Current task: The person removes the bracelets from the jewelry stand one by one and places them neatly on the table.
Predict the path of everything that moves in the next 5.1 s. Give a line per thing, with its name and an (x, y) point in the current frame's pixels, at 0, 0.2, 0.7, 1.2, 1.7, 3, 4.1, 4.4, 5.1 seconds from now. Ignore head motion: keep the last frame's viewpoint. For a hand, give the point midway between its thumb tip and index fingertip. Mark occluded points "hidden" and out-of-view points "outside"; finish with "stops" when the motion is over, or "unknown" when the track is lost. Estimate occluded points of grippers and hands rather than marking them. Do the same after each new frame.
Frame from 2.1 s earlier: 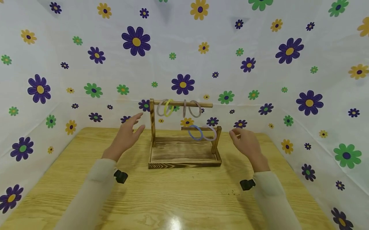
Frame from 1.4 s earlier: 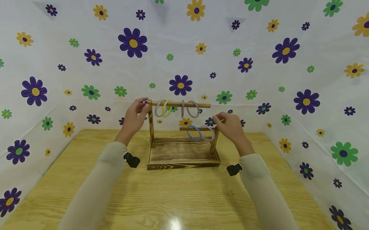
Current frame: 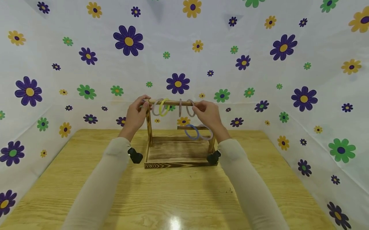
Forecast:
taupe bangle bracelet: (190, 108) (191, 108) (192, 108) (194, 108) (197, 108) (201, 109) (208, 109) (211, 111) (215, 117)
right hand: (194, 107) (194, 107) (194, 106) (196, 107) (199, 107) (203, 107) (211, 107) (213, 109) (218, 114)

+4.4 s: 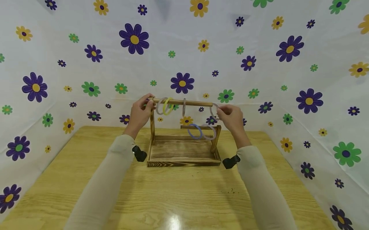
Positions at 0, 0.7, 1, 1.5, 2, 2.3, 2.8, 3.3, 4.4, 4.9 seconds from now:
taupe bangle bracelet: (215, 111) (219, 117) (223, 118) (228, 123) (230, 130) (231, 134) (233, 139) (235, 142) (244, 145) (248, 147)
right hand: (217, 110) (222, 114) (226, 116) (230, 120) (233, 126) (233, 130) (236, 134) (239, 137) (249, 140) (253, 141)

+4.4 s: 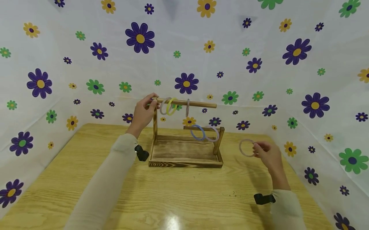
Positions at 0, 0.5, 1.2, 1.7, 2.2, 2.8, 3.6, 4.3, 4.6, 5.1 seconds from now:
taupe bangle bracelet: (247, 148) (252, 150) (256, 151) (257, 156) (259, 160) (262, 162) (270, 164) (271, 166) stops
right hand: (253, 142) (257, 144) (260, 147) (262, 150) (265, 154) (269, 157) (277, 160) (278, 164) stops

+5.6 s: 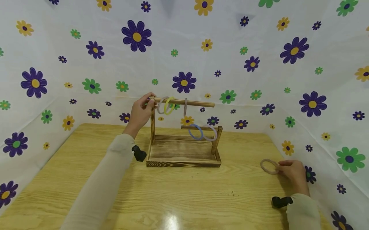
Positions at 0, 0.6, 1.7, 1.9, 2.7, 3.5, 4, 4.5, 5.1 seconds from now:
right hand: (277, 164) (276, 164) (270, 165) (271, 165) (270, 166) (270, 165) (270, 161) (258, 148) (230, 126)

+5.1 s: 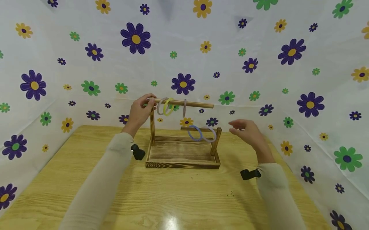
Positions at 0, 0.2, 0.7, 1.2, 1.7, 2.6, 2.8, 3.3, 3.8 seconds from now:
right hand: (229, 126) (219, 121) (199, 114) (192, 112) (187, 113) (185, 112) (186, 112) (192, 110) (196, 109)

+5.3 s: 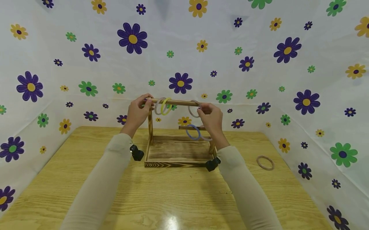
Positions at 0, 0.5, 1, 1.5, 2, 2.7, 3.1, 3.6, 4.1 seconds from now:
pale mauve bangle bracelet: (195, 109) (195, 109) (198, 109) (205, 110) (211, 110) (224, 116) (226, 123) (232, 133) (234, 145)
right hand: (199, 108) (200, 108) (203, 108) (210, 108) (216, 109) (228, 115) (231, 121) (236, 130) (239, 140)

